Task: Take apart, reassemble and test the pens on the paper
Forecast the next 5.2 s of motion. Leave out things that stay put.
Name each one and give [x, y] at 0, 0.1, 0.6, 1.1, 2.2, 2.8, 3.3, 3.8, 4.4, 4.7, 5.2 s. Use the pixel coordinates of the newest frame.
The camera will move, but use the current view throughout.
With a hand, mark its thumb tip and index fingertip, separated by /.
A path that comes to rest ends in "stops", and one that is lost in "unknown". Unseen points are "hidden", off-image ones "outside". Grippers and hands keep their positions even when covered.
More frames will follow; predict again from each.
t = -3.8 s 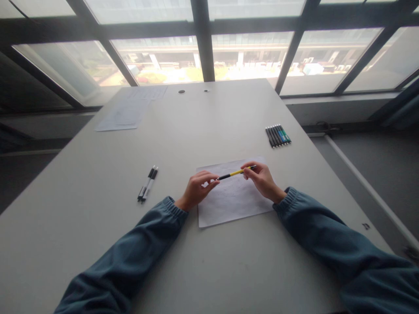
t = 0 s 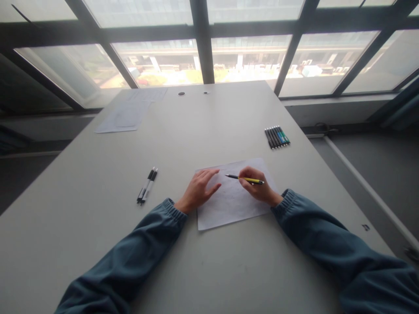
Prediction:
yellow and black pen: [245, 179] [240, 181] [234, 177] [230, 174] [226, 173] [264, 145] [264, 150] [267, 142] stops
left hand: [220, 184]/[220, 171] [217, 181]/[219, 172] [216, 180]/[216, 179] [214, 179]/[213, 178] [209, 173]/[208, 173] [208, 173]/[211, 171] [213, 177]/[215, 175] stops
right hand: [240, 179]/[240, 180] [238, 184]/[236, 182] [239, 179]/[235, 175] [248, 167]/[240, 171] [244, 174]/[240, 176] [278, 155]/[275, 156] [272, 161]/[271, 163] [269, 154]/[268, 156] [270, 150]/[270, 152] stops

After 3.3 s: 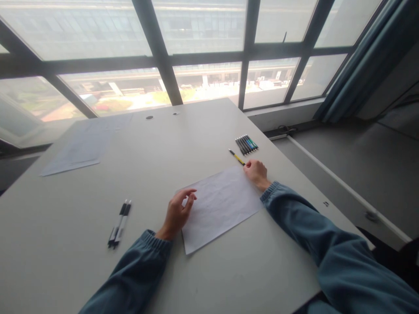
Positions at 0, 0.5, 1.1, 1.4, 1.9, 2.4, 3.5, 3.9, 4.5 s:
yellow and black pen: [238, 159] [238, 151] stops
left hand: [194, 195]/[196, 192] [195, 197]/[198, 194] [195, 197]/[198, 194] [195, 197]/[198, 194] [195, 197]/[198, 193] [199, 200]/[201, 195] [185, 196]/[188, 192] [125, 203]/[125, 203] [119, 209]/[123, 205]
right hand: [246, 167]/[247, 168] [243, 161]/[243, 162] [243, 157]/[244, 159] [243, 157]/[244, 159] [243, 157]/[244, 159] [243, 161]/[242, 164] [229, 182]/[230, 184] stops

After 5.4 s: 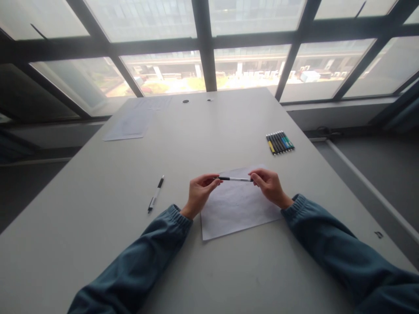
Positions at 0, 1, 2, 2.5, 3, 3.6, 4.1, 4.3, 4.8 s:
black and clear pen: [235, 179] [232, 169] [234, 171] stops
left hand: [221, 181]/[219, 176] [215, 174]/[214, 171] stops
right hand: [252, 175]/[249, 176] [250, 168]/[250, 166] [251, 170]/[251, 169] [251, 170]/[250, 170] stops

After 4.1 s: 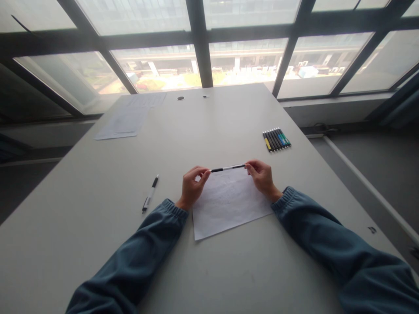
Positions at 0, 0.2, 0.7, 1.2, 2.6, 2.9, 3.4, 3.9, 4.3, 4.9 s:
left hand: [210, 173]/[210, 175] [210, 172]/[210, 175] [210, 173]/[210, 176] [209, 172]/[210, 177] [209, 171]/[209, 183] [208, 171]/[208, 183] [208, 172]/[208, 185] [208, 171]/[208, 183] [212, 176]/[208, 182] [211, 177]/[209, 186]
right hand: [246, 165]/[245, 167] [246, 165]/[245, 168] [246, 165]/[246, 168] [246, 165]/[246, 170] [247, 165]/[246, 174] [247, 165]/[248, 175] [247, 164]/[248, 176] [241, 170]/[245, 177] stops

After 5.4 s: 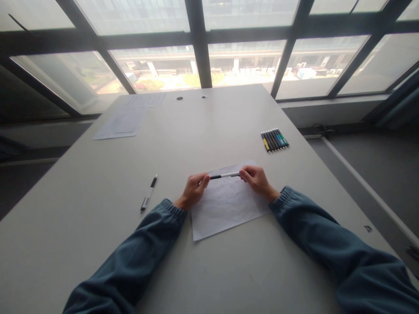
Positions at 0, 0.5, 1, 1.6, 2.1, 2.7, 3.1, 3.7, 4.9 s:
left hand: [210, 177]/[204, 188] [208, 176]/[204, 188] [205, 174]/[212, 174] [210, 174]/[209, 173] [207, 174]/[206, 186] [212, 177]/[208, 170] [210, 175]/[208, 170] [208, 176]/[211, 173] [211, 175]/[211, 171]
right hand: [239, 171]/[242, 179] [238, 173]/[240, 176] [238, 172]/[240, 173] [240, 170]/[241, 171] [239, 172]/[240, 173] [239, 170]/[240, 171] [240, 171]/[241, 171] [239, 172]/[240, 172] [243, 168]/[243, 170]

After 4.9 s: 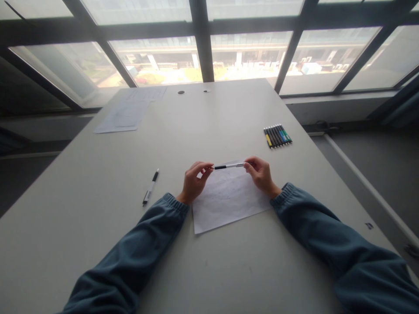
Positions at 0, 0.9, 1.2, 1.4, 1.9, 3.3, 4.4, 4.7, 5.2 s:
black and clear pen: [230, 166] [247, 155] [237, 156] [228, 165] [228, 169] stops
thin pen ink refill: hidden [213, 160] [222, 166] [229, 175] [230, 180] [231, 176] [234, 177] stops
left hand: [212, 170]/[213, 167] [205, 164]/[207, 164] [213, 170]/[213, 170] [219, 177]/[219, 177] [220, 181]/[221, 182] [219, 180]/[221, 178] [214, 176]/[214, 176] [212, 171]/[213, 171] [211, 170]/[213, 171]
right hand: [244, 164]/[244, 165] [263, 153]/[261, 154] [250, 157]/[250, 155] [239, 167]/[238, 164] [240, 170]/[237, 169] [240, 176]/[238, 178] [243, 169]/[241, 174] [244, 168]/[242, 173] [262, 156]/[257, 163]

